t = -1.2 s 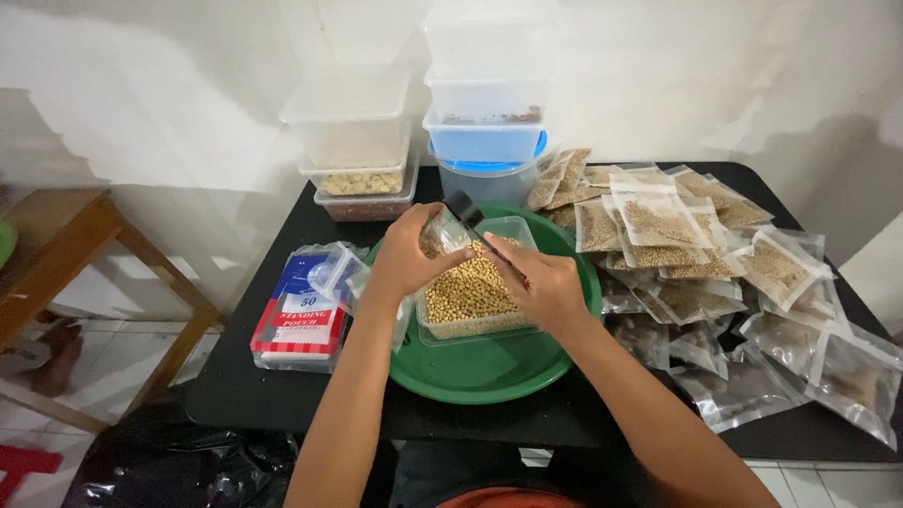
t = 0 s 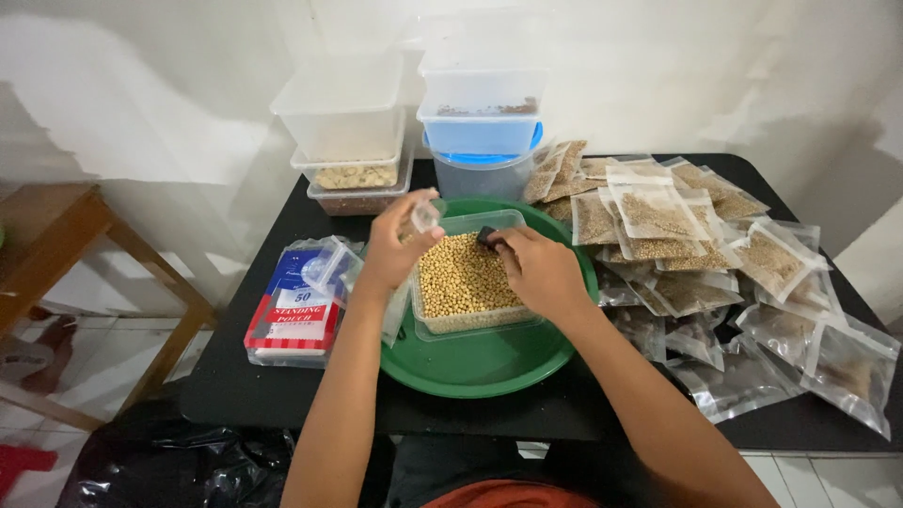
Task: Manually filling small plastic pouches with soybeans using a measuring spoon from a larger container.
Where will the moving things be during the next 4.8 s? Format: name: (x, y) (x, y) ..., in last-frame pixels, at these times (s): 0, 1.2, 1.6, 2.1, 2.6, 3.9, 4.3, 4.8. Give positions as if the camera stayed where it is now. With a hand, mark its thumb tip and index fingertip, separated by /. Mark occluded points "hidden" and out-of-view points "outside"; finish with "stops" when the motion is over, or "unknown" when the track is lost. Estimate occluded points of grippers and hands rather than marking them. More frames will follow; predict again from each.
small clear plastic pouch: (419, 220) (435, 236) (451, 243) (457, 245) (457, 245) (443, 233) (431, 230) (372, 232)
black measuring spoon: (488, 238) (503, 243) (520, 224) (507, 224) (499, 227) (472, 217) (475, 210) (502, 236)
left hand: (449, 232)/(438, 194) (461, 245)/(413, 246) (476, 263)/(423, 255) (486, 271)/(434, 254) (486, 268)/(433, 253) (471, 249)/(430, 245) (460, 242)/(438, 215) (329, 202)/(354, 169)
right hand: (500, 249)/(494, 240) (536, 221)/(515, 225) (559, 206)/(538, 207) (538, 213)/(524, 211) (519, 227)/(510, 218) (495, 252)/(507, 256) (502, 251)/(511, 247) (509, 236)/(513, 235)

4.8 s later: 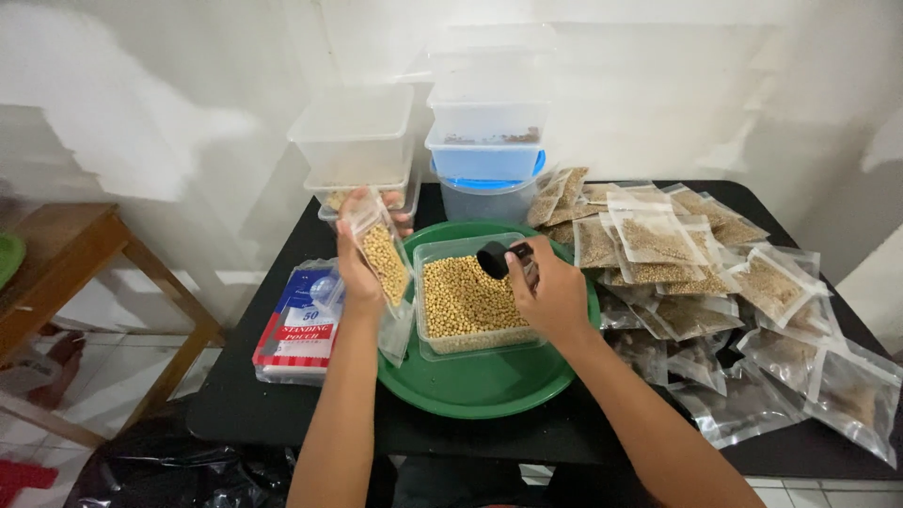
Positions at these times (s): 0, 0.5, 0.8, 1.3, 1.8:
small clear plastic pouch: (380, 251) (379, 260) (402, 243) (422, 241) (432, 250)
black measuring spoon: (504, 257) (507, 262) (496, 276) (498, 289) (497, 286)
left hand: (339, 222)/(363, 191) (309, 224)/(369, 192) (395, 234)/(388, 189) (451, 245)/(432, 202) (465, 258)/(443, 216)
right hand: (511, 256)/(515, 255) (509, 260)/(507, 251) (499, 274)/(498, 269) (510, 260)/(498, 267) (524, 251)/(506, 261)

